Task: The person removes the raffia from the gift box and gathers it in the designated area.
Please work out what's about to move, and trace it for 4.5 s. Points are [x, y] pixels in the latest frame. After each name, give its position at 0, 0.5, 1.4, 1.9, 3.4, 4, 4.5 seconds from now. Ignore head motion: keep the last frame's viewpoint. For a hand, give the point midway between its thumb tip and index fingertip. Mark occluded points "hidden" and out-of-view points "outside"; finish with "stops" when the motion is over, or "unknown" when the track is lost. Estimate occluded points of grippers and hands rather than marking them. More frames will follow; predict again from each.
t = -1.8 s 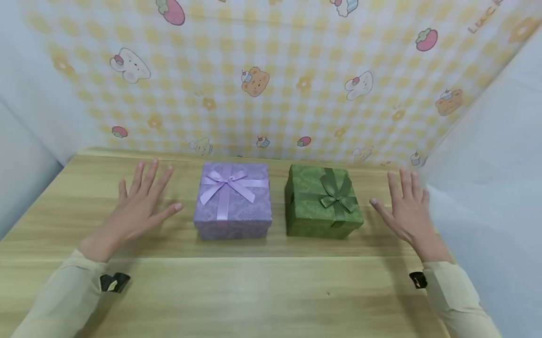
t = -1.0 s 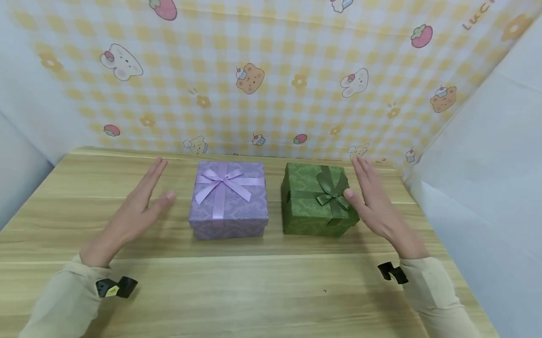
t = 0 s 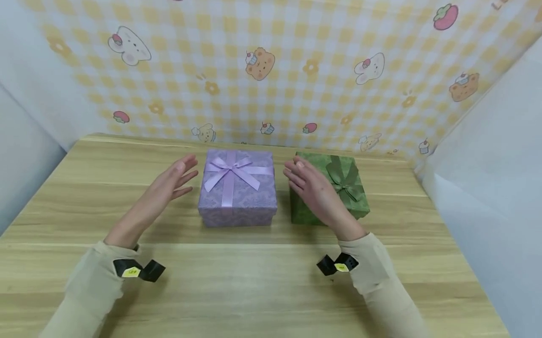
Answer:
left hand: [184, 157] [189, 163] [197, 172] stops
right hand: [292, 159] [282, 166] [275, 174] [275, 175] [260, 179] [262, 175] [263, 176]

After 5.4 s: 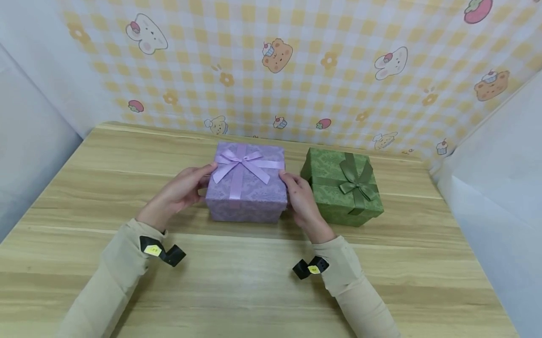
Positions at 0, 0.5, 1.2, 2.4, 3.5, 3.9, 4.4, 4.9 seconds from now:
purple box lid with bow: [248, 173] [247, 172] [247, 169] [248, 164] [255, 156] [255, 124] [243, 139] [196, 155]
left hand: [216, 169] [214, 170] [214, 164] [212, 162] [207, 149] [189, 127] [185, 137] [136, 155]
right hand: [278, 171] [278, 171] [279, 170] [282, 163] [297, 152] [310, 140] [293, 150] [243, 162]

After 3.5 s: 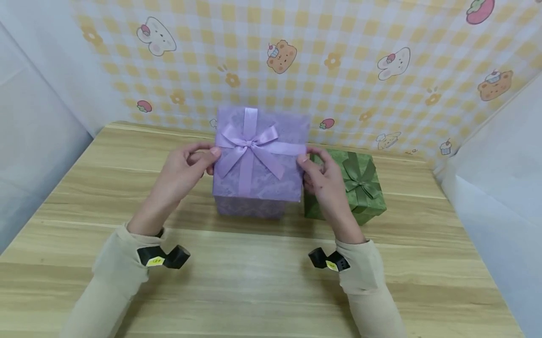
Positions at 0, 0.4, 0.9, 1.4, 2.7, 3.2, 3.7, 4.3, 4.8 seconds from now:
purple box lid with bow: [260, 154] [260, 122] [249, 136] [203, 152] [160, 173] [158, 185] [162, 187] [169, 190] [169, 188]
left hand: [214, 146] [198, 124] [194, 134] [147, 151] [99, 171] [100, 178] [114, 179] [130, 181] [128, 179]
right hand: [300, 150] [313, 137] [297, 147] [249, 159] [187, 175] [180, 191] [182, 197] [188, 194] [189, 194]

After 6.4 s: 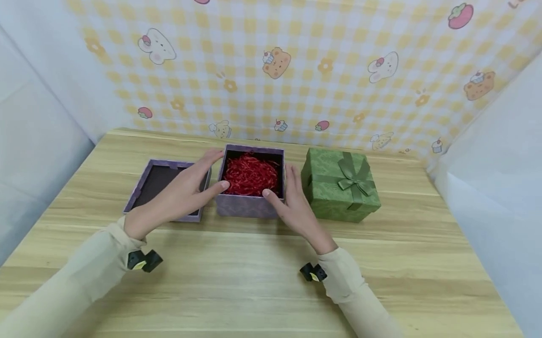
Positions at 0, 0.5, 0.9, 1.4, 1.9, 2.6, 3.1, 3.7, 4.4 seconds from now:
red raffia bunch: [251, 177] [251, 177] [251, 177] [251, 177] [261, 177] stops
left hand: [221, 167] [244, 171] [255, 173] [261, 179] [267, 184] [262, 185] [260, 185] [260, 187] [262, 183]

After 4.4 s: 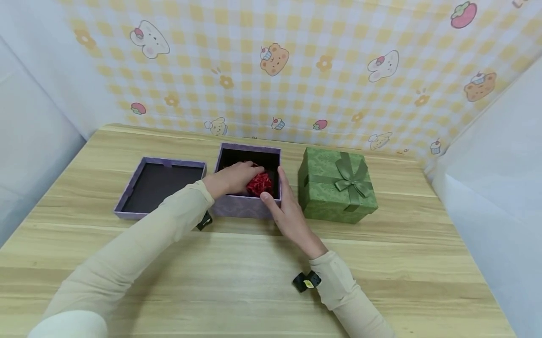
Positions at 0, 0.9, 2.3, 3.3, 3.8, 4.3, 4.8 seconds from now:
red raffia bunch: [257, 182] [253, 174] [245, 174] [248, 228] [246, 248] [247, 244] [245, 240]
left hand: [258, 182] [259, 165] [249, 163] [240, 223] [250, 246] [253, 243] [251, 241]

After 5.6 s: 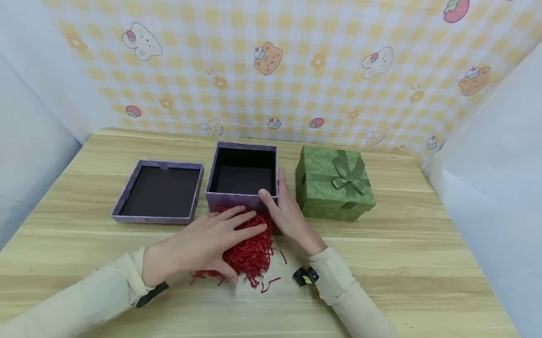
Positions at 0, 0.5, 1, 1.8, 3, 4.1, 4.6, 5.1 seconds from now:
green box lid with bow: [338, 176] [338, 176] [338, 176] [338, 176] [338, 176] [340, 172] [344, 165] [346, 163]
left hand: [247, 256] [262, 229] [306, 181] [298, 160] [296, 164] [300, 161] [307, 162] [307, 159]
right hand: [268, 178] [294, 217] [371, 196] [377, 165] [359, 170] [363, 166] [373, 159] [380, 152]

